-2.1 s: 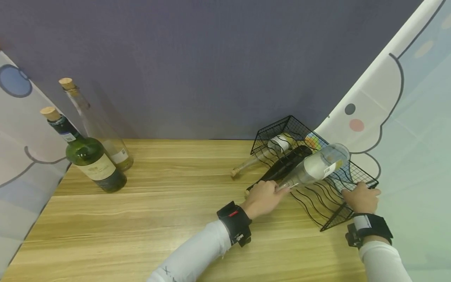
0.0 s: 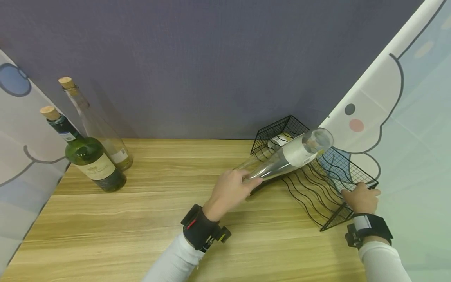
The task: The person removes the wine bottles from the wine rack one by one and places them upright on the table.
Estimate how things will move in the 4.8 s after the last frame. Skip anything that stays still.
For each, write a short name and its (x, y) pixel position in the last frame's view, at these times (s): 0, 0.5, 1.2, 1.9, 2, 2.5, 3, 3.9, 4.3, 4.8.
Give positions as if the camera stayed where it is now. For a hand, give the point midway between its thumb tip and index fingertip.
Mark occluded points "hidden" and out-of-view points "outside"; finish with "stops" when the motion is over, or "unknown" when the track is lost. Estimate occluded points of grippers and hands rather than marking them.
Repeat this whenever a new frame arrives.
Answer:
clear glass wine bottle with white label: (289, 157) (272, 150) (254, 148) (231, 142) (227, 142) (212, 144) (201, 146) (196, 152) (197, 156) (198, 158)
left hand: (258, 181) (244, 176) (228, 172) (206, 165) (203, 165) (188, 165) (178, 169) (175, 174) (176, 176) (175, 179)

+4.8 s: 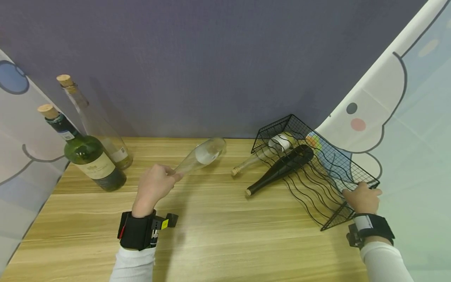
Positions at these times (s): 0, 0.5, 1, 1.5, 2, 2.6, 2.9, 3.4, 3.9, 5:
clear glass wine bottle with white label: (199, 157) (198, 158) (198, 158) (196, 154) (193, 150) (192, 155) (190, 158) (191, 159) (189, 156) (193, 156)
left hand: (176, 178) (175, 180) (170, 177) (170, 164) (162, 154) (147, 158) (143, 150) (152, 153) (162, 155) (198, 171)

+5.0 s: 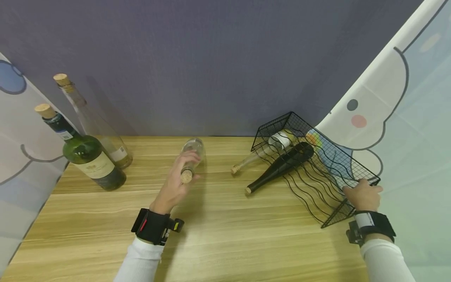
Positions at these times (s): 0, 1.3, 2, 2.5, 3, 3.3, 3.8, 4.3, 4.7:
clear glass wine bottle with white label: (192, 154) (194, 159) (194, 166) (196, 171) (195, 171) stops
left hand: (197, 169) (193, 153) (197, 152) (200, 149) (200, 146) (203, 145) (203, 147) (200, 147) (198, 147)

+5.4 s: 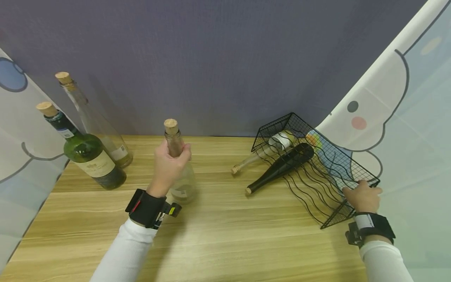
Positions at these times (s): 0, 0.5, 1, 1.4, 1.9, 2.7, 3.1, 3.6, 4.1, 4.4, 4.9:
clear glass wine bottle with white label: (181, 173) (171, 174) (163, 174) (158, 174) (150, 174) (133, 176) (120, 175) (102, 176) (95, 175) (91, 175) (90, 175)
left hand: (184, 148) (171, 148) (163, 148) (156, 148) (147, 148) (125, 148) (108, 149) (84, 152) (74, 150) (69, 150) (65, 150)

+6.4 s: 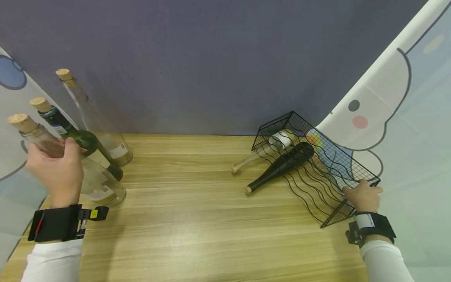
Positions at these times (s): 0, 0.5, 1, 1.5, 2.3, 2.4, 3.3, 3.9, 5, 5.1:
left hand: (54, 138) (52, 131) (30, 124) outside (123, 105) (135, 106) (213, 136) (245, 168) (262, 181) (264, 182)

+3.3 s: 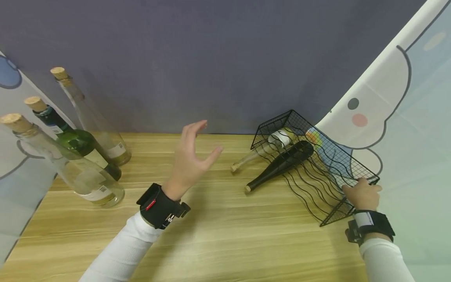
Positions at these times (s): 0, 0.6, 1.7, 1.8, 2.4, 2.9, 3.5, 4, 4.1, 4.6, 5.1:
left hand: (212, 134) (244, 167) (262, 180) (263, 181) (258, 183) (259, 184) (261, 186) (258, 183) (259, 183) (257, 188) (261, 182)

